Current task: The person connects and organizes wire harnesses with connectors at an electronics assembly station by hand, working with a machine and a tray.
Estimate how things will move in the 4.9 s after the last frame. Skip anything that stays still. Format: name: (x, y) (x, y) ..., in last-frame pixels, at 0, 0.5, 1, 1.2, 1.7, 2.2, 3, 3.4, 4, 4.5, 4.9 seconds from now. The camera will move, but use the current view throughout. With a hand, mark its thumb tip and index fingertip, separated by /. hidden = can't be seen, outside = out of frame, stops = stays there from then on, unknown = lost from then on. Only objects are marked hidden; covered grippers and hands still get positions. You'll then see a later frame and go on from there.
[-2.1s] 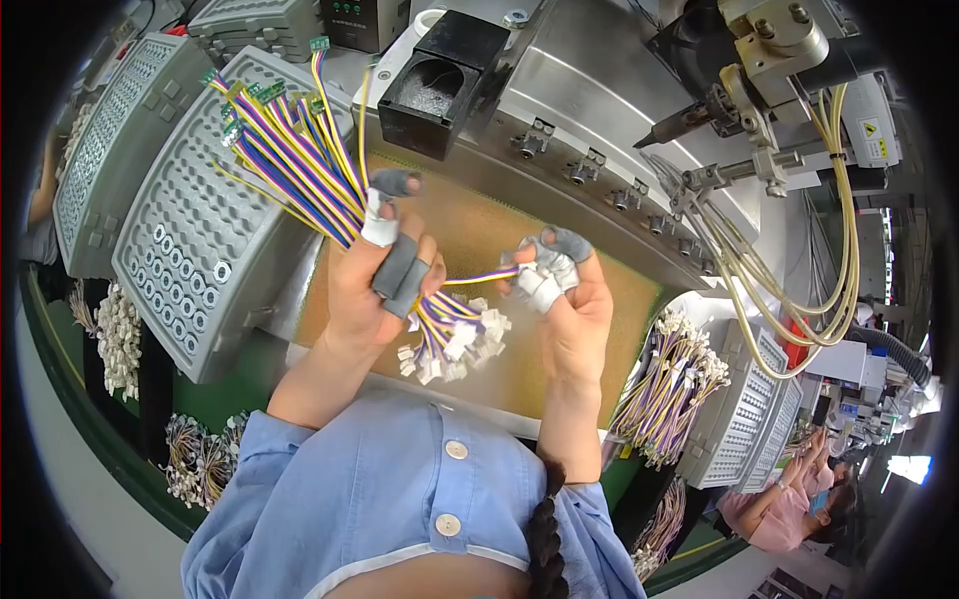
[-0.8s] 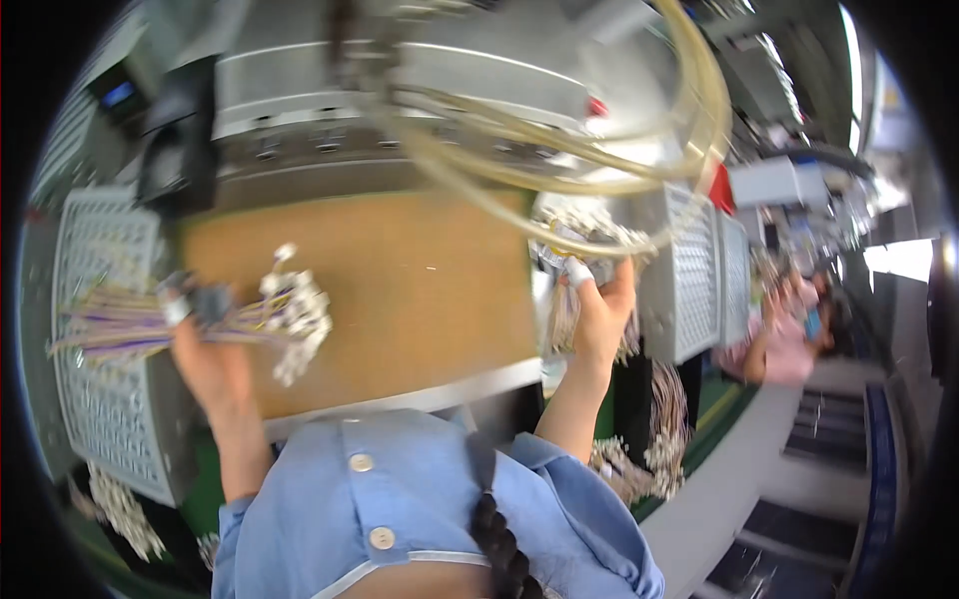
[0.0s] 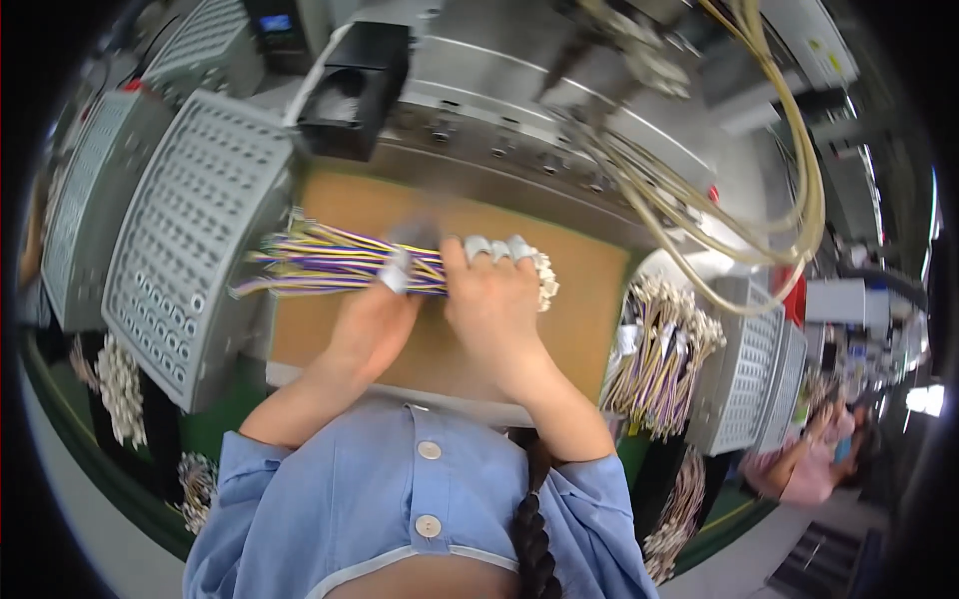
bundle of purple and yellow wire harnesses: (402, 270) (459, 277) (436, 297) (432, 300) (426, 296) (426, 296) (426, 296) (426, 296) (463, 313) (439, 313) (439, 313)
single purple and yellow wire harness: hidden hidden hidden hidden hidden (458, 240) (455, 259) (467, 288) (543, 246) (527, 247) (511, 235)
small grey metal rotary component: hidden hidden hidden hidden hidden (172, 300) (404, 274) (430, 292) (565, 202) (537, 204) (541, 176)
left hand: (392, 266)/(412, 248) (392, 275)/(396, 246) (309, 286)/(313, 253) (345, 265)/(359, 238) (356, 300)/(368, 276) (173, 332)/(172, 310) (404, 300)/(414, 258) (397, 301)/(415, 276) (408, 346)/(425, 307) (339, 308)/(356, 287) (388, 325)/(390, 311)
right hand: (462, 277)/(461, 257) (514, 259)/(507, 224) (497, 296)/(505, 263) (496, 281)/(502, 262) (425, 277)/(430, 224) (450, 232)/(454, 213) (436, 309)/(454, 298) (458, 307)/(456, 306) (575, 220)/(550, 208) (561, 213)/(528, 213) (565, 185)/(521, 188)

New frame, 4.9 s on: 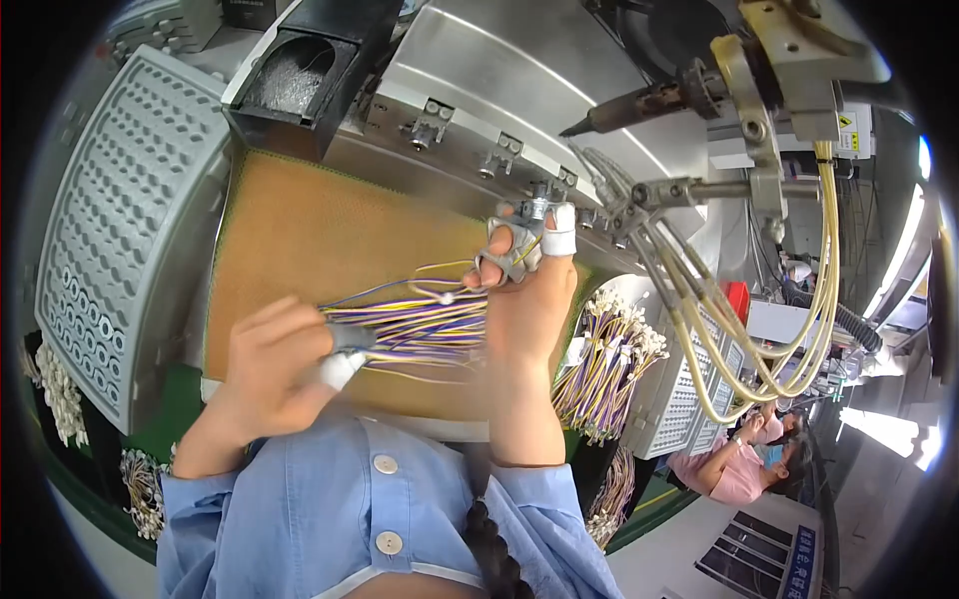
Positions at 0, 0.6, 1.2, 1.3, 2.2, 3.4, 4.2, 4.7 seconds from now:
single purple and yellow wire harness: (487, 267) (487, 247) stops
single purple and yellow wire harness: (397, 292) (383, 329) (442, 296) (437, 307) (453, 337) (519, 308) (516, 265) (529, 274)
single purple and yellow wire harness: hidden hidden hidden hidden hidden (361, 301) (408, 288) (412, 336)
small grey metal rotary component: hidden hidden (58, 266) (69, 255) (415, 355) (573, 275) (584, 217) (589, 224)
left hand: (343, 362)/(346, 349) (315, 337)/(314, 315) (57, 286)/(46, 264) (66, 292)/(51, 260) (384, 342)/(403, 316) (287, 306)/(300, 288) (292, 311)/(305, 288) (224, 292)/(208, 255)
right hand: (558, 218)/(503, 208) (479, 341)/(471, 299) (430, 298)/(425, 276) (424, 306)/(415, 285) (436, 353)/(437, 348) (588, 286)/(551, 267) (602, 226)/(552, 218) (420, 316)/(426, 287)

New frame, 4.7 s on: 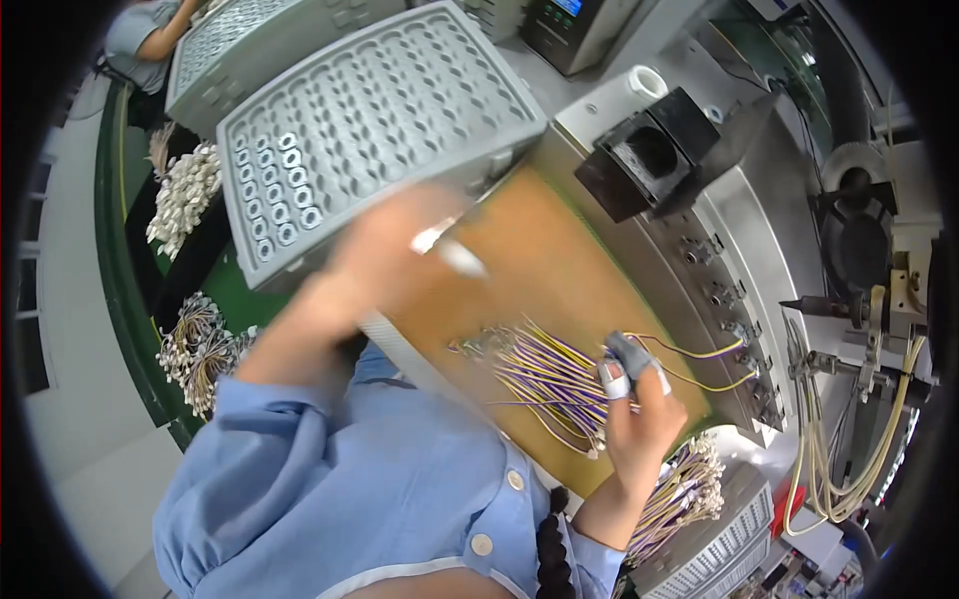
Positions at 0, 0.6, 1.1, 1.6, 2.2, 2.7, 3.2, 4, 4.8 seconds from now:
single purple and yellow wire harness: (614, 374) (638, 372) (651, 377) (646, 408) (698, 398) (708, 407) stops
single purple and yellow wire harness: hidden hidden hidden hidden hidden (588, 417) (601, 383) (625, 390) (623, 412)
small grey metal rotary component: hidden (476, 267) (623, 377) (641, 400) (742, 385) (758, 376) stops
small grey metal rotary component: hidden hidden hidden hidden hidden hidden (259, 119) (617, 386) (620, 407)
left hand: (445, 250)/(455, 213) (471, 284)/(500, 243) (579, 384)/(615, 354) (595, 378)/(624, 374) (472, 332)/(501, 271) (217, 132)/(225, 112) (231, 140)/(227, 101) (592, 378)/(623, 363) (595, 391)/(632, 380)
right hand: (607, 365)/(622, 346) (614, 365)/(621, 365) (604, 403)/(613, 401) (623, 401)/(617, 394) (754, 400)/(727, 374) (585, 444)/(594, 420) (586, 403)/(598, 383) (613, 411)/(626, 407) (625, 429)/(628, 422)

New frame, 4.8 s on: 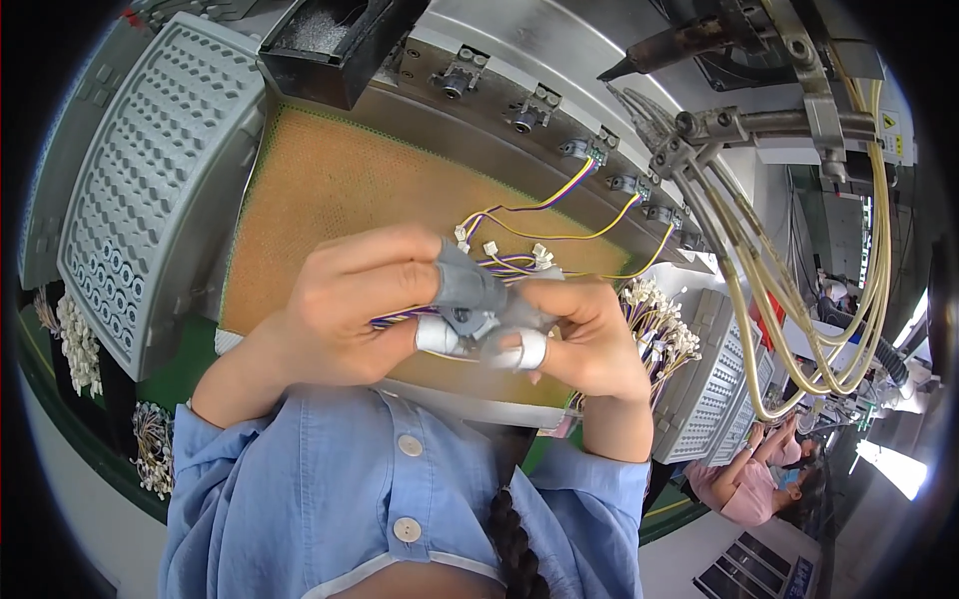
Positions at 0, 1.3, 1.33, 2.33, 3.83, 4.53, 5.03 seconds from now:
single purple and yellow wire harness: (517, 311) (624, 288) (625, 289) (637, 277) hidden hidden hidden
single purple and yellow wire harness: hidden (436, 256) (438, 256) (405, 244) (424, 251) (426, 266) (448, 233)
small grey metal rotary component: (472, 320) (663, 263) (661, 262) hidden hidden hidden hidden
small grey metal rotary component: hidden hidden hidden hidden (313, 247) (359, 241) (438, 151)
left hand: (431, 315)/(465, 285) (336, 254)/(349, 235) (337, 258)/(349, 241) (294, 257)/(296, 233) (308, 274)/(323, 229) (346, 253)/(358, 221) (315, 273)/(325, 246)
right hand: (488, 347)/(502, 330) (696, 278)/(672, 253) (697, 275)/(670, 253) (711, 285)/(722, 273) (365, 285)/(380, 271) (379, 268)/(378, 260) (417, 193)/(439, 165)

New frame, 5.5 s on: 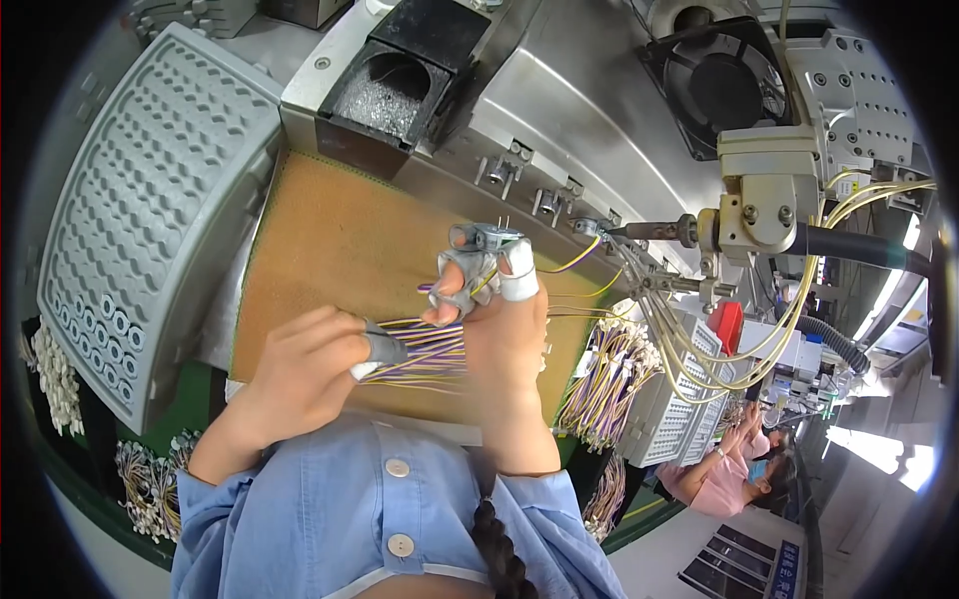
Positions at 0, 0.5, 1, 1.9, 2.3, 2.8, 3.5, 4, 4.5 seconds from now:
single purple and yellow wire harness: (465, 292) (451, 245) (448, 231) stops
single purple and yellow wire harness: (420, 325) (429, 333) (440, 342) (462, 316) (474, 313) (481, 329) (493, 290) (517, 254) (517, 254)
single purple and yellow wire harness: hidden hidden hidden hidden hidden hidden hidden (442, 321) (465, 314)
small grey metal rotary component: (491, 238) (498, 173) stops
small grey metal rotary component: hidden hidden hidden (382, 318) (426, 327) (454, 321) (535, 236) (550, 199) (550, 199)
left hand: (356, 364)/(359, 351) (417, 305)/(445, 280) (357, 322)/(382, 299) (365, 329)/(384, 282) (395, 332)/(420, 300) (414, 325)/(430, 307) (396, 338)/(414, 320) (370, 340)/(375, 315) (332, 327)/(314, 296)
right hand: (510, 247)/(459, 236) (526, 174)/(465, 171) (436, 335)/(436, 298) (422, 329)/(428, 320) (440, 354)/(462, 343) (465, 339)/(456, 331) (562, 243)/(502, 232) (518, 316)/(541, 279) (452, 358)/(450, 306)

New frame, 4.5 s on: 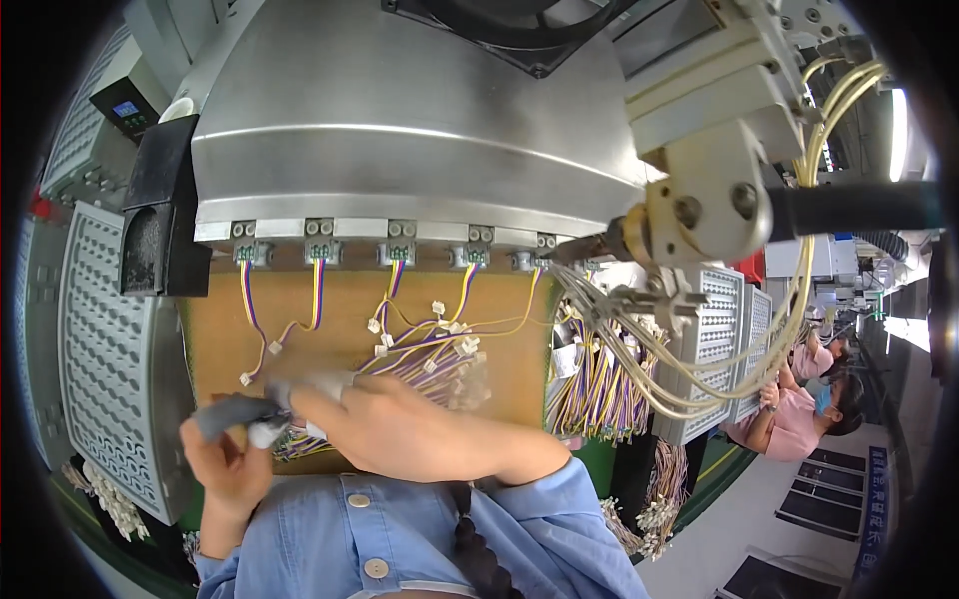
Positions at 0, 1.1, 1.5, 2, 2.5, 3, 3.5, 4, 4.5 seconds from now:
single purple and yellow wire harness: (352, 374) (347, 333) (324, 355) (338, 391) (371, 409) (379, 349) (385, 318) stops
small grey metal rotary component: hidden (126, 419) (279, 375) (295, 393) (335, 383) (420, 295) (394, 247) stops
left hand: (245, 420)/(216, 401) (120, 433)/(93, 393) (288, 393)/(278, 346) (294, 409)/(289, 377) (309, 385)/(305, 352) (271, 420)/(273, 408) (302, 432)/(305, 424) (86, 463)/(76, 447) (99, 457)/(81, 429)
right hand: (329, 430)/(299, 386) (295, 397)/(310, 382) (314, 395)/(323, 378) (330, 405)/(347, 399) (352, 388)/(337, 370) (447, 296)/(399, 289) (387, 412)/(376, 362) (353, 417)/(367, 395) (343, 453)/(325, 417)

